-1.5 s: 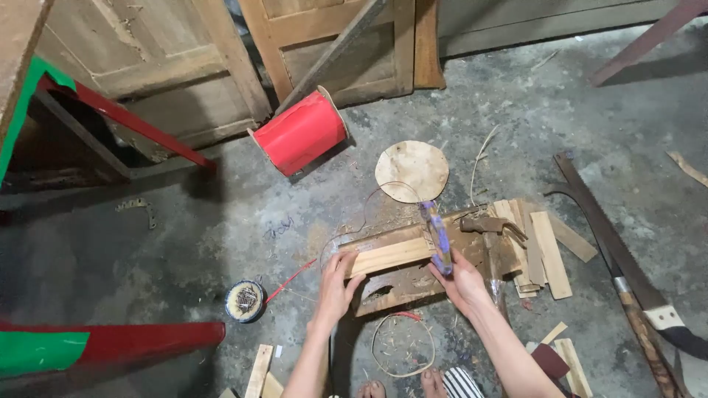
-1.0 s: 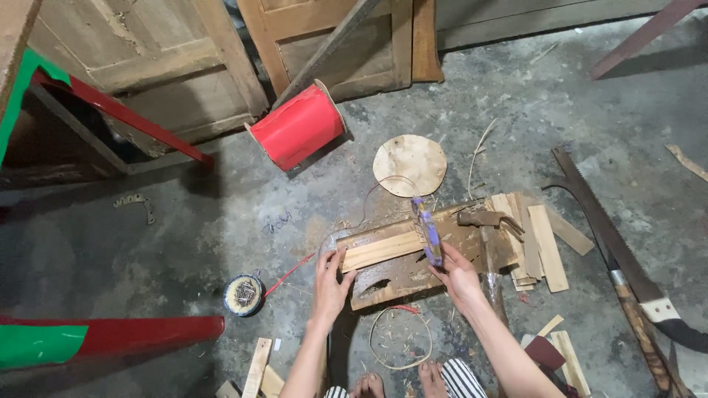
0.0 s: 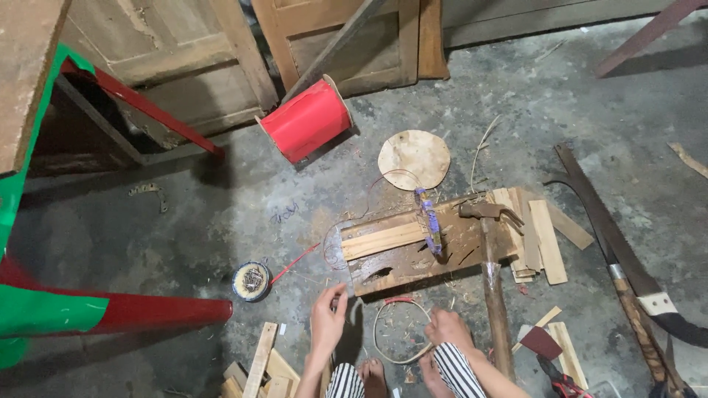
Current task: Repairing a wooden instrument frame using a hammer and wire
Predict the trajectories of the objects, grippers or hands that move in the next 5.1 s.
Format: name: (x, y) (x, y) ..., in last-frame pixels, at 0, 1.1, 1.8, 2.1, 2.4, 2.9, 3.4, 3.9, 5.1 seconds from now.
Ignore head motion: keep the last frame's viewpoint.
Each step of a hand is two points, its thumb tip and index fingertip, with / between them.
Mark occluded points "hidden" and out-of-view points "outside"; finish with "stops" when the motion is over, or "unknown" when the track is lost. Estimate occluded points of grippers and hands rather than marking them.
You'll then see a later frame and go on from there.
wooden slat frame with purple-taped hoop: (398, 235) (398, 235) (401, 236) (403, 234) (404, 234) (406, 234) (406, 239) (416, 235) (416, 233)
thin bamboo ring with red binding: (403, 329) (353, 247) (373, 303) (375, 319) (376, 321) (365, 309) (360, 307) (376, 296) (362, 245)
left hand: (344, 297)/(344, 287) (357, 294)/(340, 268) (343, 249)/(343, 249) (343, 245)/(342, 245) (344, 243)/(343, 242) (344, 245)/(343, 245) (347, 255)/(347, 254) (359, 246)/(358, 248) (369, 271)/(361, 251)
right hand: (433, 331)/(431, 320) (370, 252)/(372, 243) (383, 303)/(375, 294) (378, 317)/(371, 310) (378, 319)/(371, 312) (386, 310)/(375, 302) (383, 315)/(371, 304) (397, 301)/(386, 287) (375, 273)/(366, 266)

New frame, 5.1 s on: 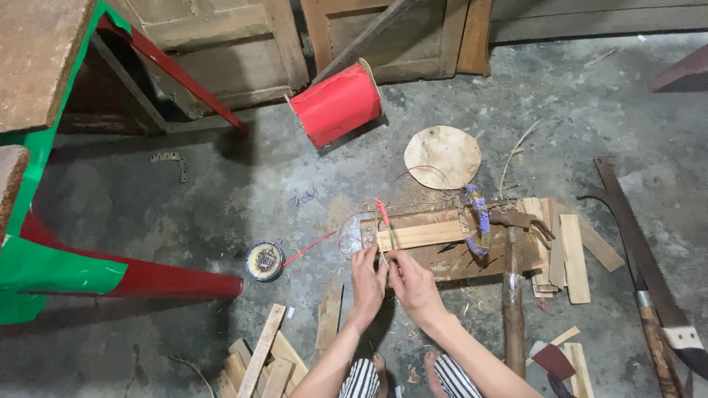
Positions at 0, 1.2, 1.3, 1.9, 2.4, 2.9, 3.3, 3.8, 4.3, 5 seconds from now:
thin bamboo ring with red binding: (386, 238) (375, 236) (379, 234) (378, 234) (377, 237) (371, 233) (364, 230) (367, 231) (377, 235) (374, 231)
left hand: (385, 264)/(380, 242) (384, 262)/(384, 254) (387, 255)/(386, 258) (389, 254)/(388, 261) (388, 254)/(388, 261) (385, 268)/(371, 273) (374, 251)/(365, 258) (362, 233)/(361, 242) (376, 254)/(369, 265) (373, 226)/(371, 239)
right hand: (395, 267)/(387, 258) (405, 270)/(400, 257) (407, 262)/(398, 251) (402, 265)/(387, 249) (405, 261)/(388, 245) (406, 261)/(388, 234) (404, 262)/(388, 232) (407, 261)/(387, 232) (408, 261)/(386, 234) (410, 263)/(383, 237)

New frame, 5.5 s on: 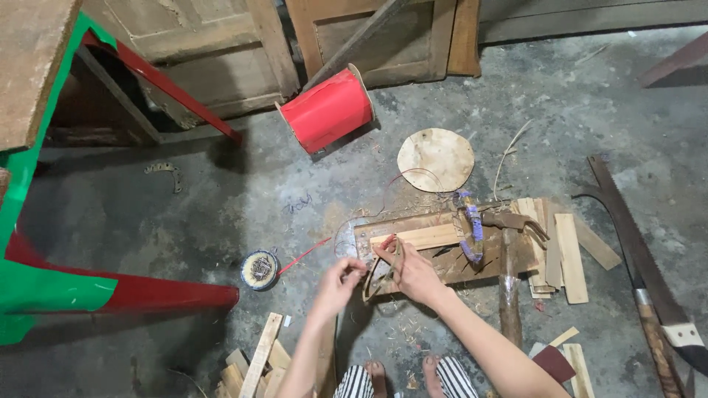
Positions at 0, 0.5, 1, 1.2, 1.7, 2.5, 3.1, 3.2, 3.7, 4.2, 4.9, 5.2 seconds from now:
thin bamboo ring with red binding: (383, 268) (405, 264) (347, 242) (359, 244) (363, 242) (367, 242) stops
left hand: (359, 272)/(363, 265) (387, 293)/(390, 281) (365, 281)/(366, 273) (367, 284)/(369, 274) (372, 281)/(373, 271) (376, 282)/(375, 274) (382, 281)/(381, 274) stops
right hand: (398, 272)/(377, 250) (397, 271)/(376, 250) (401, 275)/(384, 233) (400, 273)/(382, 238) (400, 271)/(378, 245) (397, 271)/(378, 252) stops

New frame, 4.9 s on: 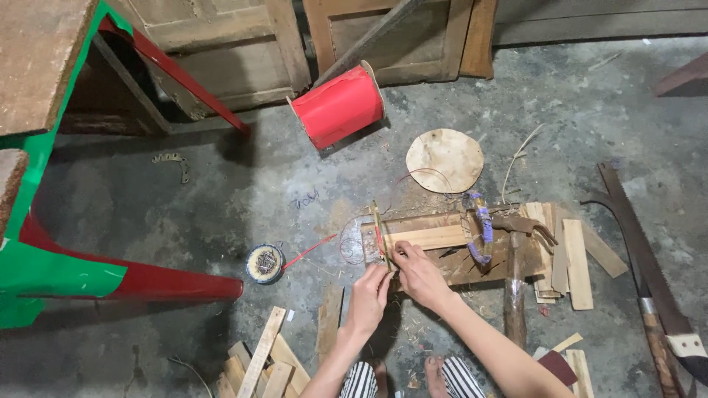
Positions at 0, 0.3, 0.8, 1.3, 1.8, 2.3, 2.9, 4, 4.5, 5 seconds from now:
left hand: (389, 280)/(391, 271) (390, 279)/(391, 272) (390, 279)/(389, 272) (368, 258)/(370, 248) (379, 257)/(380, 240) (378, 259)/(380, 240) (378, 261)/(381, 241) (262, 276)/(268, 272) (265, 274)/(270, 267) (265, 269)/(265, 260)
right hand: (404, 272)/(391, 250) (403, 271)/(391, 251) (403, 271)/(391, 251) (405, 270)/(395, 264) stops

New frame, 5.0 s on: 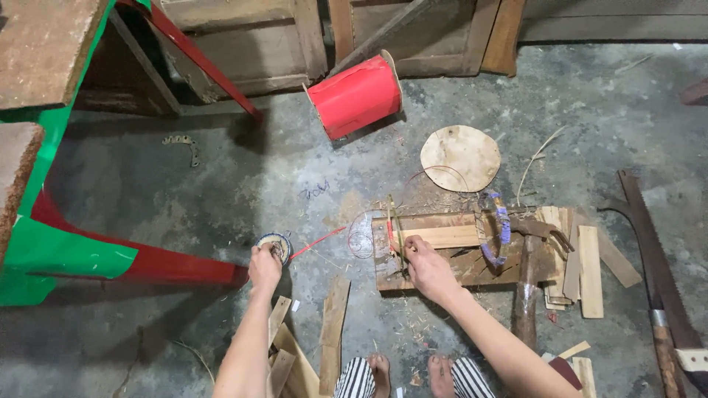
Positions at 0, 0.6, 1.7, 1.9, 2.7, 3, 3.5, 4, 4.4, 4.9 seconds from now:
bunch of small nails: hidden hidden hidden (264, 246) (324, 221) (331, 218) (337, 220) (280, 240) hidden hidden
left hand: (273, 256)/(274, 248) (274, 253)/(272, 252) (265, 248)/(262, 250) (265, 243)/(262, 244) (323, 227)/(331, 198) (334, 226)/(337, 200) (340, 230)/(342, 201) (271, 225)/(275, 225) (268, 235)/(261, 235) (275, 255)/(268, 249)

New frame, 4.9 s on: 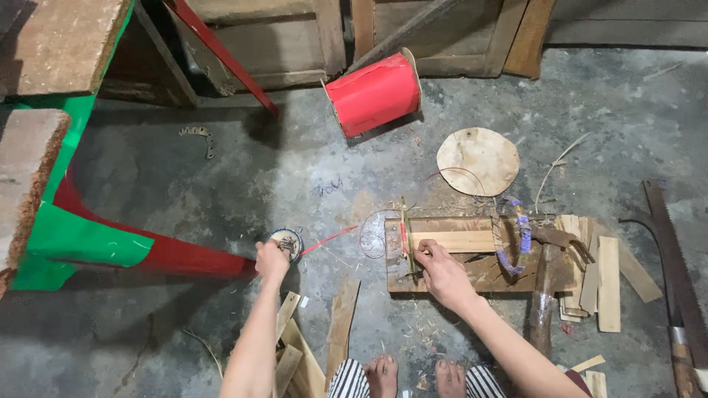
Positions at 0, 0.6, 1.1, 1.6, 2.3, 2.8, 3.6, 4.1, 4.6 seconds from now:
left hand: (287, 253)/(280, 247) (284, 249)/(280, 247) (277, 251)/(277, 247) (287, 232)/(290, 230) (355, 231)/(361, 221) (321, 238)/(314, 227) (371, 247)/(371, 242) (394, 242)/(398, 235) (398, 239)/(397, 232)

